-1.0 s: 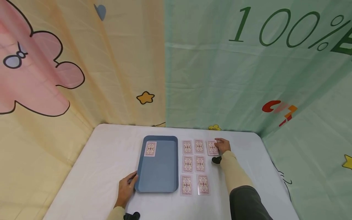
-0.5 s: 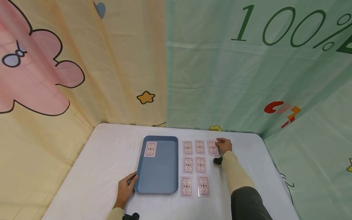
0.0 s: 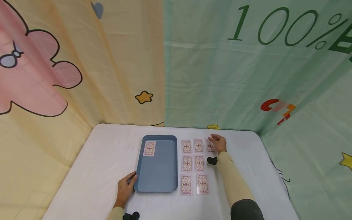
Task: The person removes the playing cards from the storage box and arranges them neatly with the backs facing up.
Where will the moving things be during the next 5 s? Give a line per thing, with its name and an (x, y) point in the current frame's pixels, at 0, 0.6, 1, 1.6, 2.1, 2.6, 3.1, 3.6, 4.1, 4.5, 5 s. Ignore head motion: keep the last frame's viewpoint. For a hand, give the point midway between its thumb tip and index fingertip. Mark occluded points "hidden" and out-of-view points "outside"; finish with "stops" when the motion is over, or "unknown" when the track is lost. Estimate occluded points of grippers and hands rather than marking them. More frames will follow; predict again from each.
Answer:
red patterned playing card: (150, 149) (150, 149) (150, 149) (150, 149) (150, 149) (150, 149) (149, 149) (150, 152) (152, 155) (157, 157) (164, 155)
right hand: (209, 137) (191, 141) (178, 142) (165, 144) (157, 145) (153, 146) (149, 148) (149, 151) (153, 151) (158, 152) (166, 150)

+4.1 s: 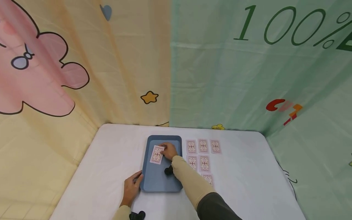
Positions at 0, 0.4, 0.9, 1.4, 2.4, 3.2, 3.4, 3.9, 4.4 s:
red patterned playing card: (157, 155) (163, 157) (170, 155) (182, 155) (211, 159) (219, 164) stops
right hand: (158, 150) (163, 152) (171, 149) (183, 148) (213, 152) (220, 158) (221, 157) (221, 159) (219, 157)

